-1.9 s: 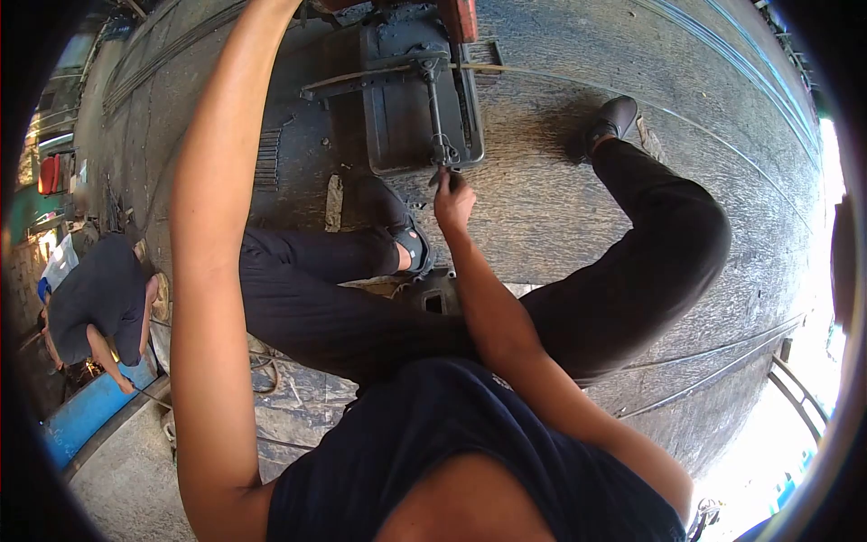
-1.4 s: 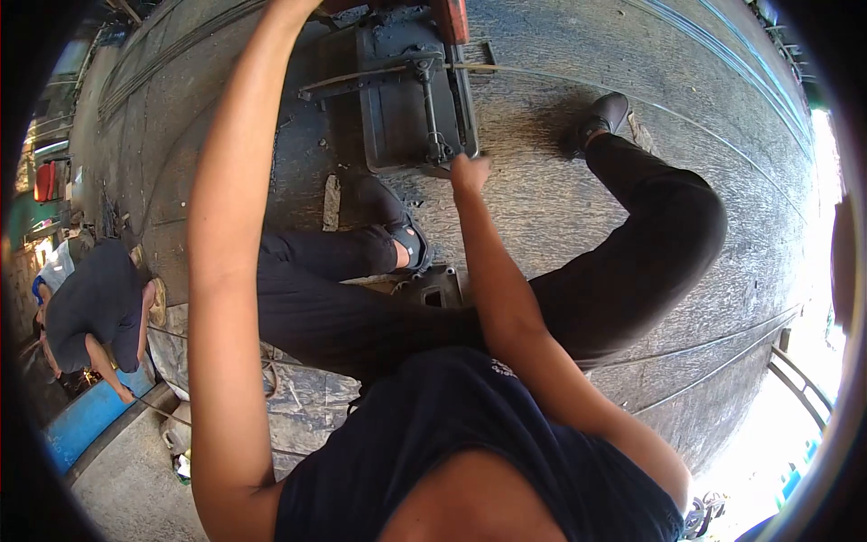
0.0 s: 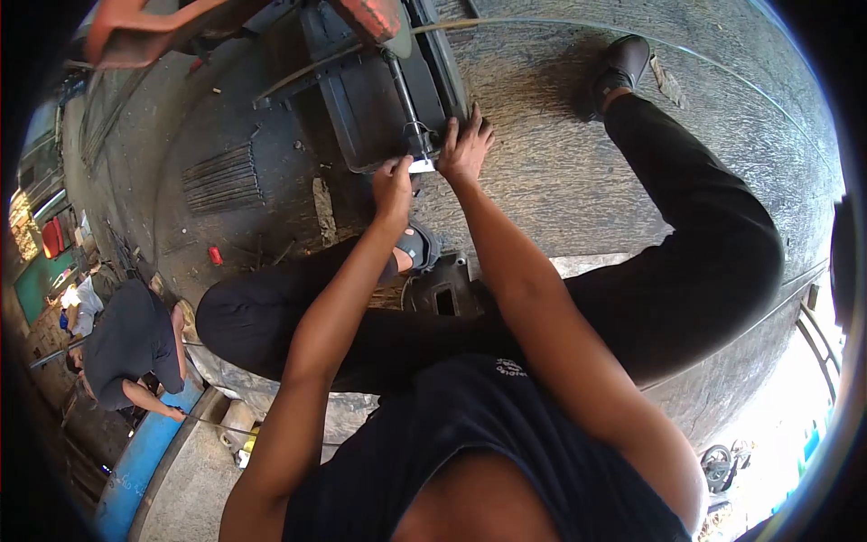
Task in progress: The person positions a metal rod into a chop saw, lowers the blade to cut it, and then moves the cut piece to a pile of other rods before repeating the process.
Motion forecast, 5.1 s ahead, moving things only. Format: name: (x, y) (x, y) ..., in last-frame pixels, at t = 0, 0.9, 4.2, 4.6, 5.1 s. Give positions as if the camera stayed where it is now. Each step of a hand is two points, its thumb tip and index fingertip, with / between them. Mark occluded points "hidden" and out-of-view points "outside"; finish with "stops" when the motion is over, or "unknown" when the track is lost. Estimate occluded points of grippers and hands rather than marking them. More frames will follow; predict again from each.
red chop saw: (318, 19) (318, 19) (316, 14) (331, 19) (344, 48)
metal vise crank handle: (423, 165) (420, 178) (391, 214) stops
left hand: (406, 156)/(410, 159) (420, 168)/(401, 175) outside (222, 10)/(250, 12) (263, 62)/(289, 68)
right hand: (452, 121)/(479, 107) (443, 147)/(434, 150) unknown

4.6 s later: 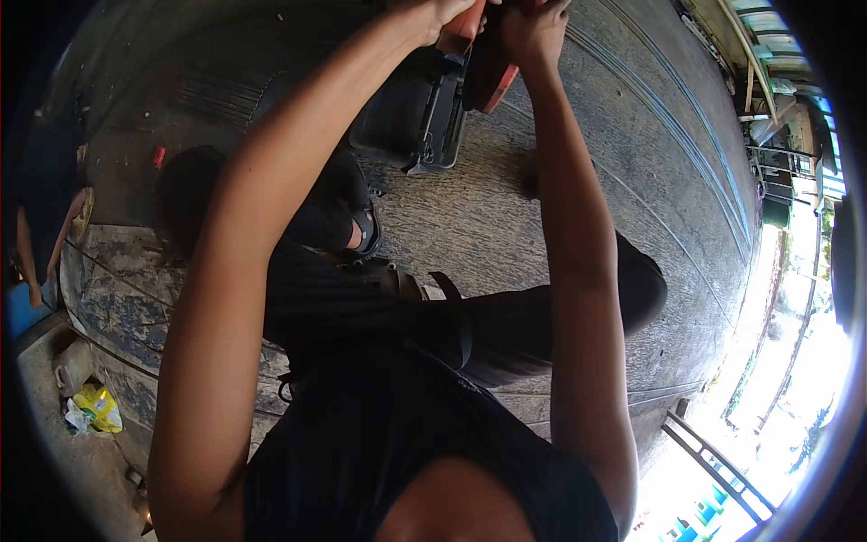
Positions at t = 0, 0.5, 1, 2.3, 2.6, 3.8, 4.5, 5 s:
red chop saw: (471, 38) (465, 57) (462, 61) (453, 73) (453, 74) stops
left hand: outside/(485, 4) (481, 29)/(470, 41) (475, 44)/(462, 52) (469, 51)/(462, 60) stops
right hand: (513, 0)/outside (495, 15)/outside (492, 33)/(530, 2) (487, 35)/(527, 5) (484, 42)/(534, 12) stops

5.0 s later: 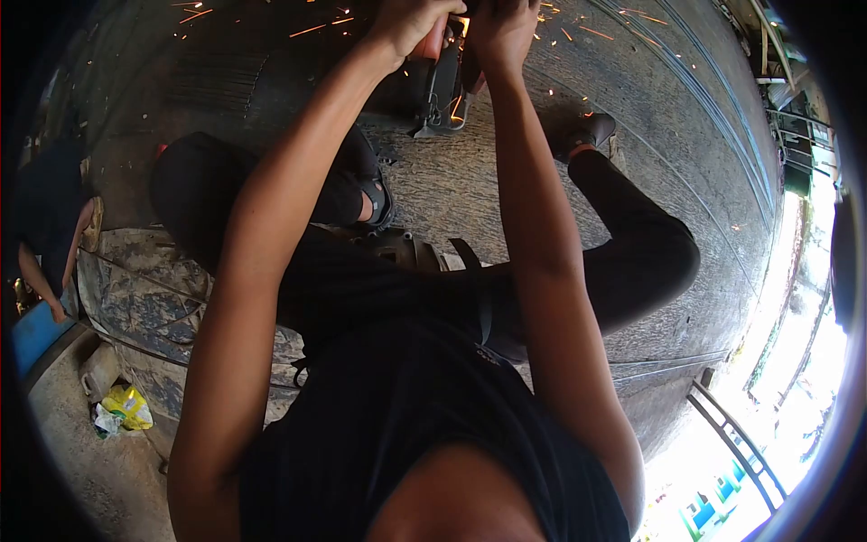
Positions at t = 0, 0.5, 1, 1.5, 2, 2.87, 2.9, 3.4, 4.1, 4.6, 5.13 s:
right hand: outside outside outside outside outside outside outside outside (473, 1)/outside (478, 6)/outside (470, 4)/outside

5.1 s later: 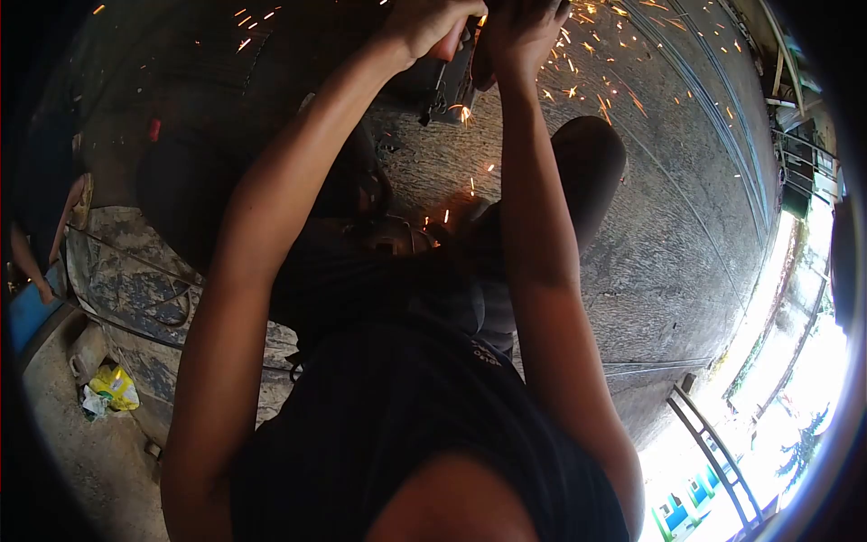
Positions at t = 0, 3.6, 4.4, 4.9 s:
red chop saw: (462, 41) hidden hidden outside

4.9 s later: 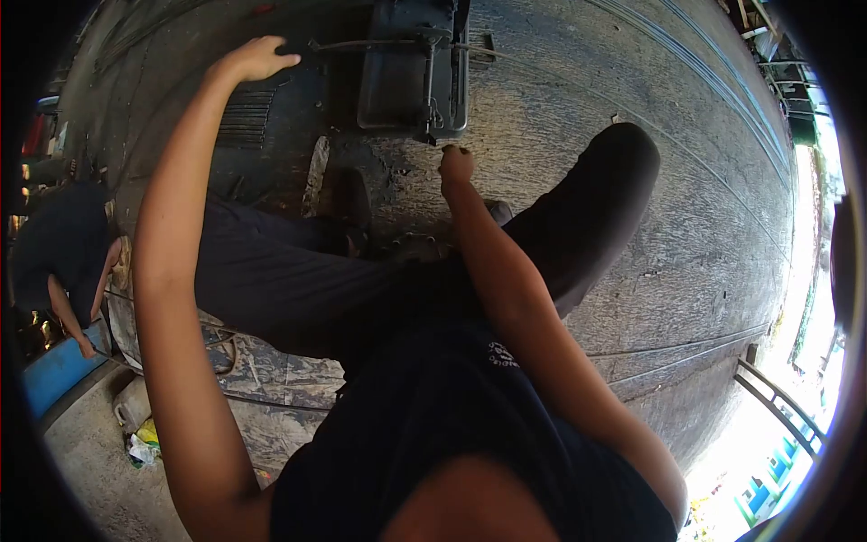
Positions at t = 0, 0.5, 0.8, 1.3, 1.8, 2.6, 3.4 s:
red chop saw: (431, 16) (431, 16) (431, 16) (431, 16) (431, 16) (431, 16) outside
steel rod piece: (383, 42) (383, 42) (383, 42) (383, 43) (376, 38) (348, 44) (511, 67)
left hand: (295, 60)/(281, 38) (283, 97)/(275, 76) (283, 90)/(279, 69) (292, 89)/(286, 76) (277, 110)/(273, 106) (237, 110)/(227, 106) outside
right hand: (432, 154)/(434, 152) (391, 165)/(395, 158) (367, 117)/(372, 110) (347, 45)/(353, 44) (344, 40)/(342, 37) (341, 49)/(343, 38) (523, 49)/(524, 28)

